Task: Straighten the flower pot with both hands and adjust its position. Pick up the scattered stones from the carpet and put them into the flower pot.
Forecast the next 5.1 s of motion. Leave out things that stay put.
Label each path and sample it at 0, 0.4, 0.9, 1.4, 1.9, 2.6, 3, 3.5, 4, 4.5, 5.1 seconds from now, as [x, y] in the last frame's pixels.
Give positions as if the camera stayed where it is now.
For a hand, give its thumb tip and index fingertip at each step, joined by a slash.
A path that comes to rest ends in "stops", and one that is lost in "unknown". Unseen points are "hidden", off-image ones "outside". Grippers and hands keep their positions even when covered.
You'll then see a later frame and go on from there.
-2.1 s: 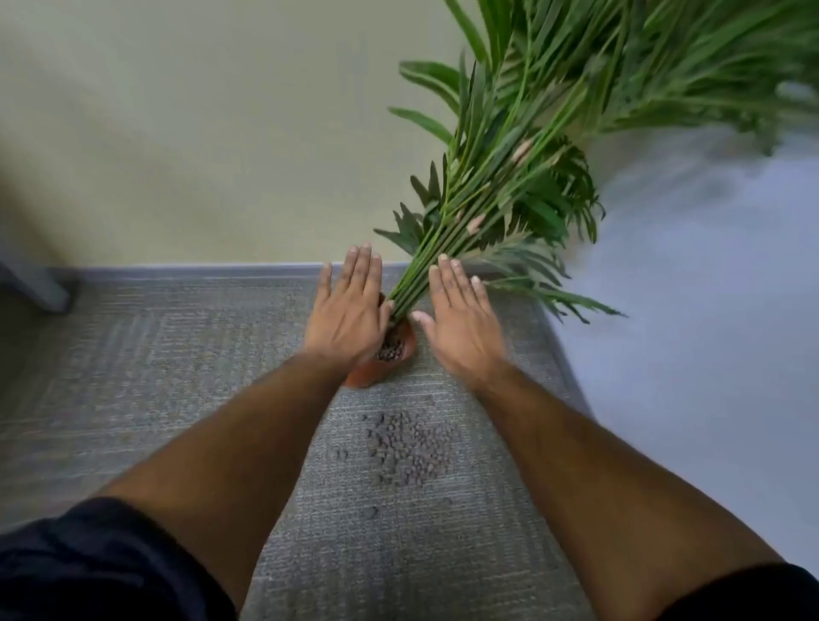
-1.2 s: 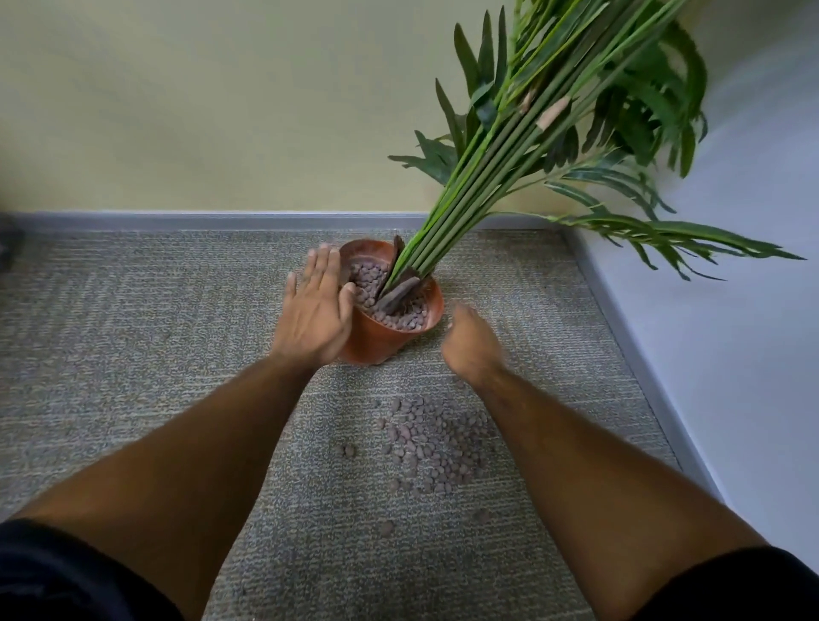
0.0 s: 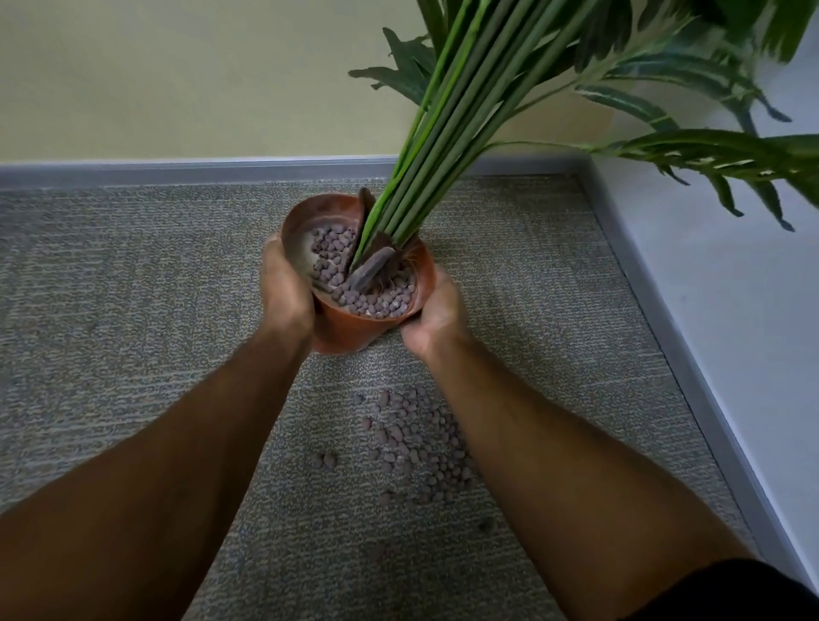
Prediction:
terracotta flower pot with green plant: [357, 275] [393, 266] [461, 265] [471, 269] [475, 279] stops
bunch of small brown stones: [420, 444] [420, 444] [420, 444] [420, 444] [420, 444] [441, 438] [434, 438] [434, 443] [432, 452] [433, 455] [453, 334]
left hand: [281, 236]/[328, 237] [328, 231]/[373, 231] [393, 245]/[436, 241] [401, 251]/[442, 251] [427, 282]/[425, 267] [416, 450]/[401, 379] [414, 459]/[412, 396] [411, 457]/[425, 413] [409, 458]/[425, 429] [408, 461]/[428, 452] [457, 338]/[465, 342]
right hand: [418, 260]/[388, 253] [462, 254]/[428, 246] [526, 250]/[490, 243] [546, 261]/[499, 250] [559, 295]/[514, 313] [470, 458]/[479, 406] [442, 469]/[456, 406] [447, 460]/[437, 421] [452, 457]/[435, 455] [455, 458]/[441, 473] [464, 343]/[457, 343]

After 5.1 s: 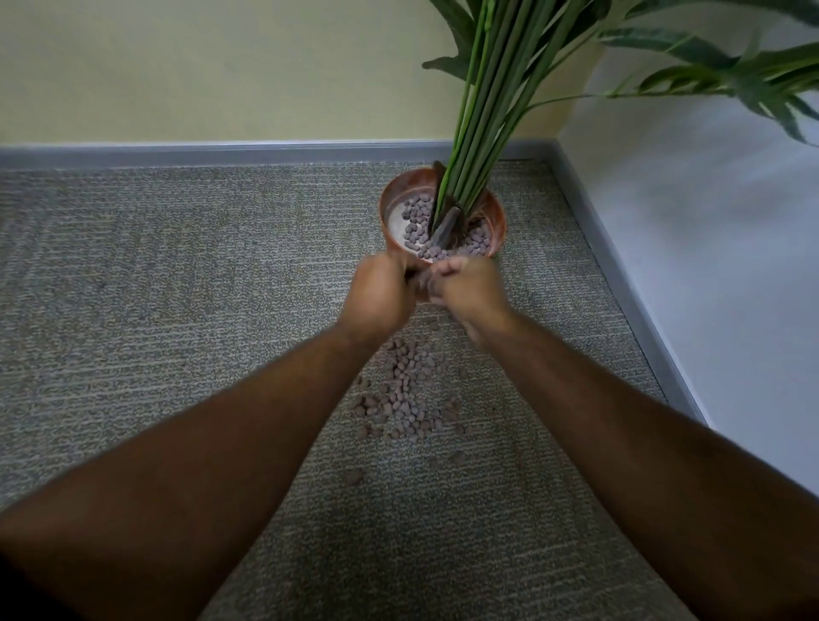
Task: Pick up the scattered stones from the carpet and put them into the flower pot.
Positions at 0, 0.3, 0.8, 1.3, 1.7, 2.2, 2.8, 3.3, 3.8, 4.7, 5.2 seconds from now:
bunch of small brown stones: [421, 278] [428, 233] [425, 242] [418, 380] [424, 391] [417, 395] [415, 386] [415, 341] [416, 223] [414, 407] [414, 407]
left hand: [423, 277]/[430, 282] [418, 229]/[429, 231] [411, 246]/[419, 230] [425, 391]/[410, 324] [419, 377]/[420, 333] [403, 374]/[416, 354] [388, 373]/[406, 379] [400, 346]/[402, 341] [394, 201]/[403, 198] [446, 353]/[451, 342] [475, 446]/[489, 399]
right hand: [431, 287]/[424, 286] [444, 229]/[432, 235] [444, 250]/[426, 228] [424, 386]/[416, 320] [428, 369]/[421, 337] [432, 372]/[421, 363] [440, 376]/[425, 383] [426, 331]/[423, 320] [427, 224]/[420, 220] [518, 363]/[509, 357] [489, 465]/[503, 435]

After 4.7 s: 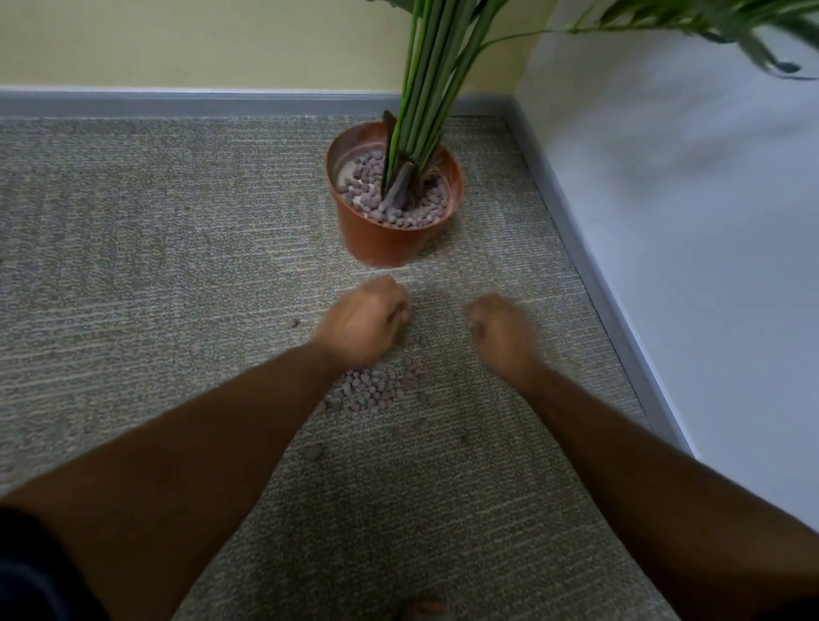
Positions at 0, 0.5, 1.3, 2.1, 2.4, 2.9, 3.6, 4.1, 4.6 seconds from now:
bunch of small brown stones: [371, 387] [371, 387] [371, 387] [371, 387] [423, 394] [396, 401] [393, 396] [393, 395] [385, 374]
left hand: [405, 321]/[410, 309] [438, 413]/[451, 365] [445, 407]/[449, 385] [435, 424]/[448, 420] [407, 396]/[414, 372] [386, 422]/[397, 344] [370, 394]/[390, 365] [364, 380]/[376, 385] [364, 350]/[373, 354]
right hand: [478, 328]/[470, 322] [452, 430]/[465, 400] [562, 427]/[567, 418] [477, 427]/[471, 427] [429, 386]/[427, 364] [392, 429]/[391, 368] [407, 409]/[389, 383] [411, 387]/[401, 382] [414, 360]/[409, 354]

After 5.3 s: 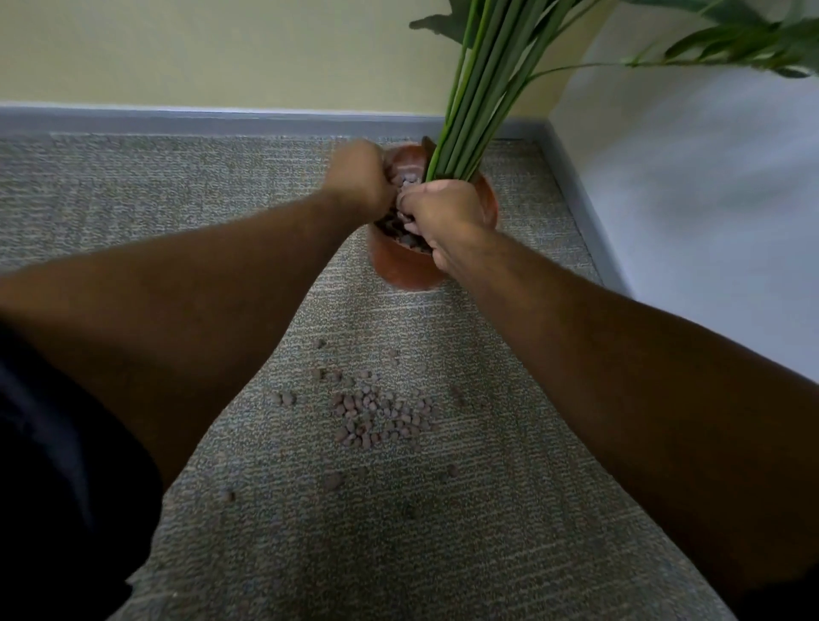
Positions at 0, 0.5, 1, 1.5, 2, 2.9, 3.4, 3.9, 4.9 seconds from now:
bunch of small brown stones: [402, 205] [402, 217] [366, 416] [380, 423] [392, 424] [389, 409] [381, 260] [422, 225] [412, 414]
left hand: [387, 183]/[384, 189] [389, 206]/[398, 195] [362, 443]/[366, 360] [371, 428]/[384, 382] [354, 435]/[381, 394] [359, 407]/[374, 412] [380, 263]/[382, 271] [414, 233]/[412, 210] [408, 399]/[426, 377]
right hand: [403, 199]/[405, 200] [419, 235]/[406, 226] [374, 457]/[374, 372] [418, 438]/[386, 403] [421, 434]/[401, 417] [411, 388]/[406, 388] [473, 227]/[468, 221] [462, 228]/[454, 220] [409, 432]/[417, 396]

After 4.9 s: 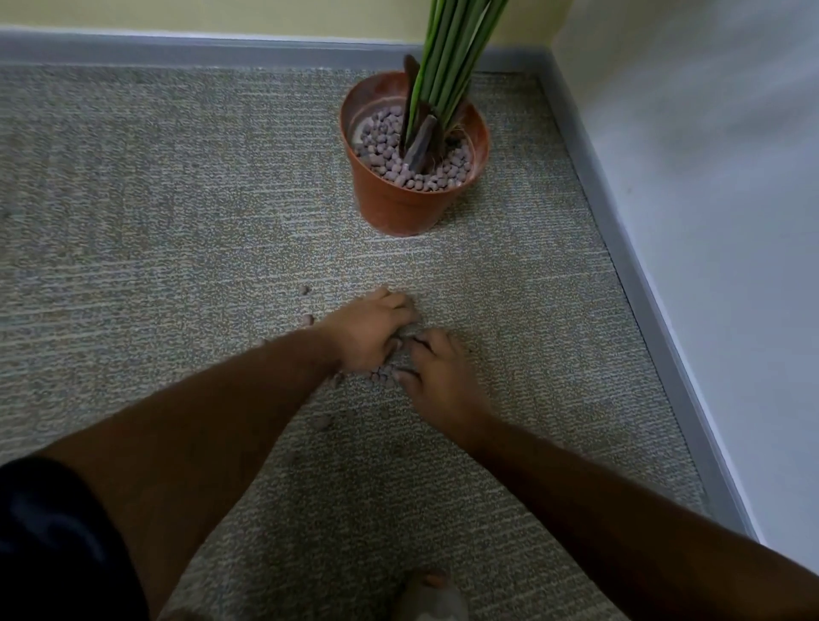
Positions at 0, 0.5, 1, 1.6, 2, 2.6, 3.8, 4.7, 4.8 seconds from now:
bunch of small brown stones: [398, 356] [380, 362] [378, 363] [382, 365] [386, 361] [372, 332] [396, 149] [395, 360] [397, 360]
left hand: [396, 343]/[414, 323] [358, 391]/[375, 320] [366, 378]/[374, 351] [366, 369]/[380, 349] [366, 365]/[380, 351] [356, 337]/[363, 347] [381, 137]/[383, 128] [377, 380]/[393, 355] [373, 377]/[391, 357]
right hand: [397, 375]/[405, 342] [384, 402]/[412, 345] [370, 391]/[383, 350] [395, 368]/[385, 366] [399, 365]/[393, 372] [404, 328]/[401, 322] [451, 156]/[442, 150] [409, 378]/[403, 354] [416, 386]/[404, 357]

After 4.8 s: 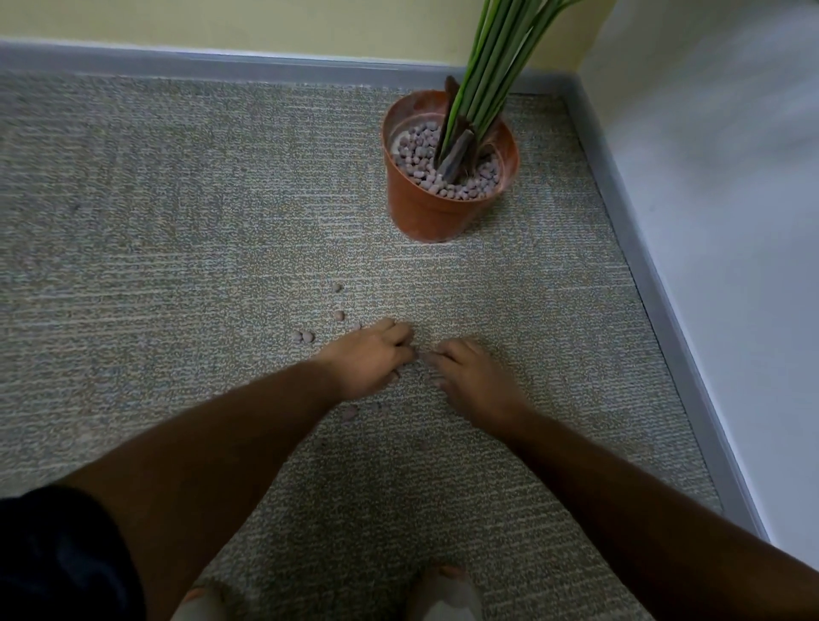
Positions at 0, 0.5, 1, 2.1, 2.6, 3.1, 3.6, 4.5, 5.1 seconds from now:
bunch of small brown stones: [421, 359] [416, 364] [413, 359] [444, 181] [420, 384] [439, 397] [442, 394] [443, 388] [435, 384]
left hand: [398, 373]/[416, 355] [386, 379]/[407, 362] [396, 353]/[401, 360] [433, 194]/[442, 181] [413, 397]/[427, 371] [412, 407]/[423, 401] [414, 396]/[423, 395] [408, 386]/[422, 382] [407, 383]/[419, 380]
right hand: [439, 384]/[427, 356] [432, 384]/[424, 376] [430, 365]/[423, 371] [465, 207]/[453, 189] [445, 405]/[454, 382] [450, 420]/[447, 406] [455, 412]/[454, 398] [458, 397]/[448, 400] [449, 400]/[440, 400]

